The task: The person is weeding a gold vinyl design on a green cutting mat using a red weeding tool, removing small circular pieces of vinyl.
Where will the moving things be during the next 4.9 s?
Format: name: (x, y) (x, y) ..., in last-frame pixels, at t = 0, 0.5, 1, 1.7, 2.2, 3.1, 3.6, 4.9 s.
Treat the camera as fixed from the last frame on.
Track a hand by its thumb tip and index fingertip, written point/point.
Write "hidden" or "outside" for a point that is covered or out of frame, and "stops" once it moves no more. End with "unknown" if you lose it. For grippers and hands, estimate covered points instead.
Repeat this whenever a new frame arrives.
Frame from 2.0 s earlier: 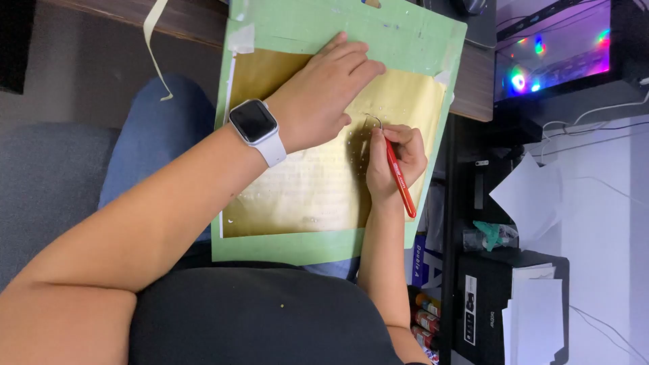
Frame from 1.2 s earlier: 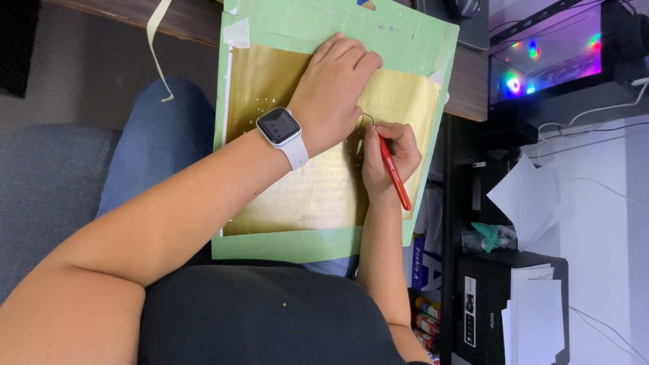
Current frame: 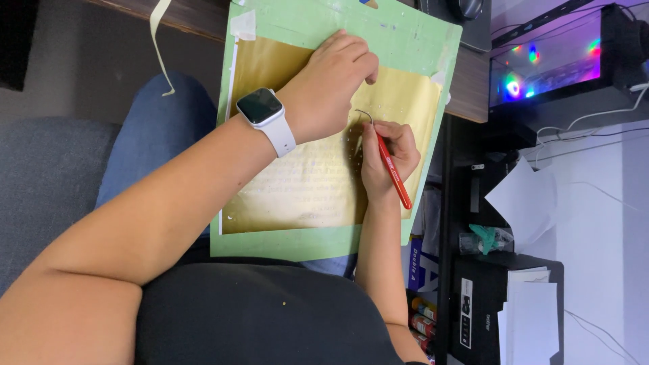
left hand: (335, 93)/(369, 85) (338, 93)/(368, 86) (338, 91)/(367, 86) (335, 90)/(366, 85) (338, 91)/(366, 86) (350, 99)/(363, 89) (358, 86)/(360, 91) (333, 88)/(363, 86)

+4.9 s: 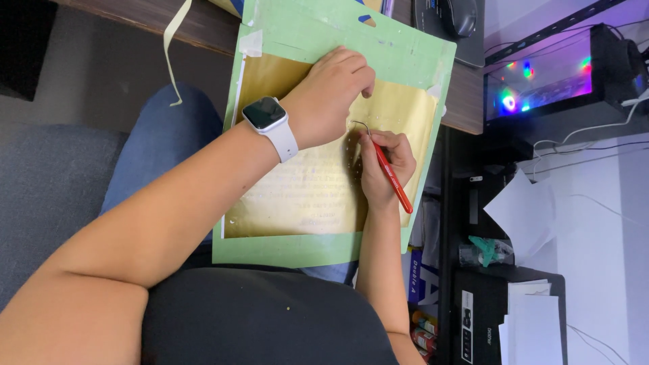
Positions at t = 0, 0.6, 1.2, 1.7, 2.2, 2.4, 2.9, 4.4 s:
red weeding tool: (388, 171) (388, 171) (417, 172) (418, 181) (383, 174) (383, 175) (386, 174) (397, 174)
left hand: (334, 101)/(362, 99) (344, 111)/(362, 101) (366, 104)/(357, 111) (351, 93)/(380, 86) (342, 98)/(376, 91) (341, 98)/(377, 91) (341, 100)/(375, 92) (365, 100)/(362, 106)
right hand: (365, 138)/(372, 144) (363, 138)/(371, 142) (400, 135)/(409, 140) (397, 140)/(407, 145) (368, 135)/(371, 144) (369, 136)/(371, 145) (370, 135)/(371, 144) (379, 132)/(384, 140)

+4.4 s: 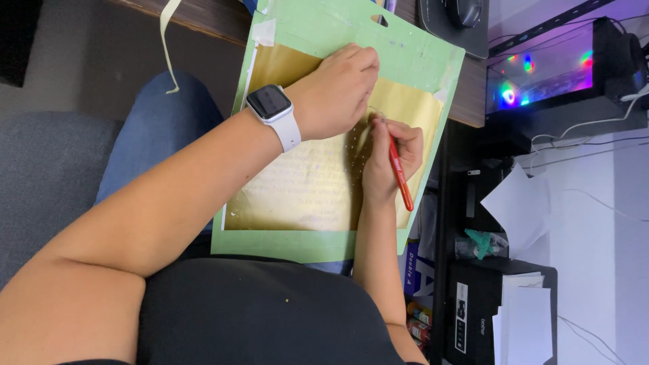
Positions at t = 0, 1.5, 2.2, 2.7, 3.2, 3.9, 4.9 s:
red weeding tool: (399, 166) (382, 164) (409, 160) (393, 160) (389, 160) (393, 158) (395, 158)
left hand: (367, 90)/(364, 96) (344, 98)/(372, 90) (369, 89)/(360, 98) (338, 97)/(375, 88) (337, 96)/(375, 89) (350, 93)/(374, 86) (357, 94)/(373, 89)
right hand: (381, 124)/(386, 131) (363, 126)/(367, 134) (396, 120)/(401, 126) (380, 121)/(383, 127) stops

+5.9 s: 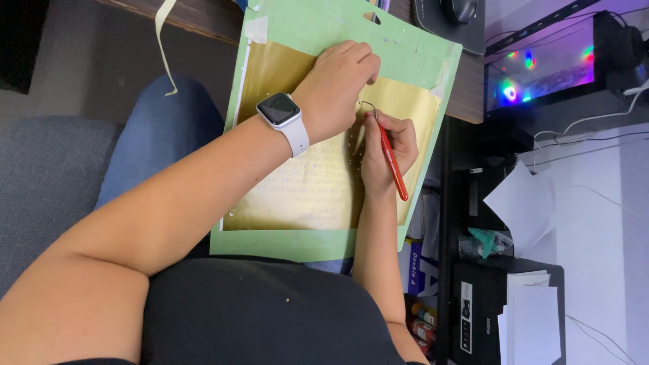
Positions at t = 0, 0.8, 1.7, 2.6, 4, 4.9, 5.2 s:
red weeding tool: (390, 155) (392, 152) (419, 155) (394, 158) (381, 158) (403, 158) (407, 164)
left hand: (351, 97)/(366, 86) (352, 97)/(364, 91) (372, 84)/(367, 92) (372, 102)/(362, 101) (342, 96)/(374, 84) (371, 70)/(383, 65) (366, 69)/(384, 66)
right hand: (372, 119)/(377, 123) (375, 115)/(379, 118) (400, 118)/(408, 122) (380, 118)/(385, 123) (368, 117)/(370, 126) (380, 117)/(389, 121) (382, 121)/(391, 126)

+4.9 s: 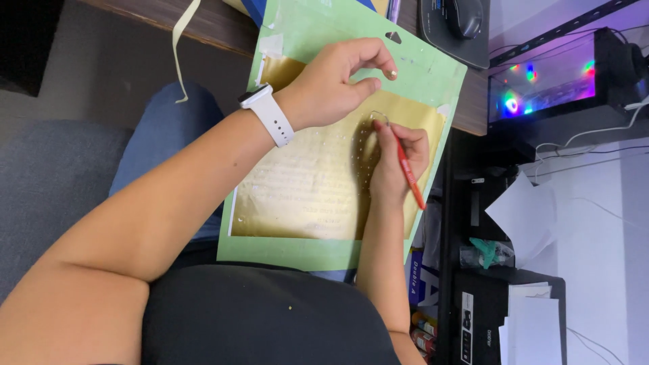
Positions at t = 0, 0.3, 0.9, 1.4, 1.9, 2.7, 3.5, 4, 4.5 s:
red weeding tool: (407, 167) (411, 174) (374, 169) (375, 169) (377, 167) (379, 164) (377, 163) (390, 162) (375, 168)
left hand: (377, 81)/(390, 77) (372, 80)/(390, 78) (349, 89)/(390, 78) (351, 78)/(384, 64) (373, 75)/(384, 58) (380, 74)/(381, 52) (334, 91)/(362, 88) (358, 100)/(338, 109) (334, 92)/(364, 92)
right hand: (385, 127)/(393, 131) (386, 131)/(396, 136) (361, 128)/(362, 135) (360, 129)/(363, 136) (361, 127)/(364, 135) (362, 125)/(364, 134) (361, 126)/(364, 134) (373, 125)/(377, 131) (357, 128)/(360, 135)

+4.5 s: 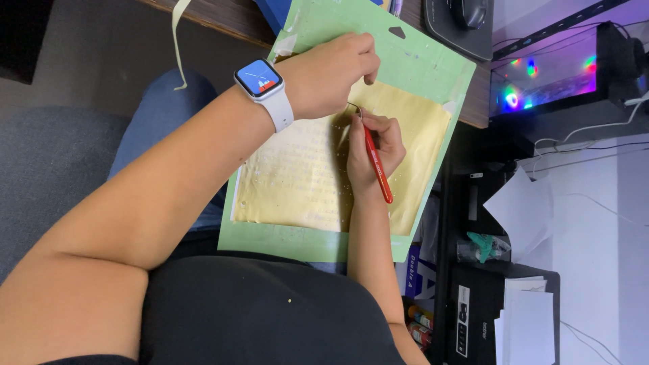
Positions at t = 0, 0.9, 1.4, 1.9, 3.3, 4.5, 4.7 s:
red weeding tool: (376, 159) (374, 157) (396, 155) (383, 170) (376, 165) stops
left hand: (336, 83)/(366, 83) (334, 86)/(362, 85) (361, 91)/(341, 101) (338, 77)/(371, 79) (338, 97)/(368, 81) (335, 82)/(371, 85) (332, 100)/(371, 85)
right hand: (359, 119)/(362, 126) (356, 119)/(358, 126) (378, 116)/(383, 122) (367, 128)/(371, 136) (362, 128)/(362, 134) (357, 129)/(360, 134) (356, 129)/(357, 133)

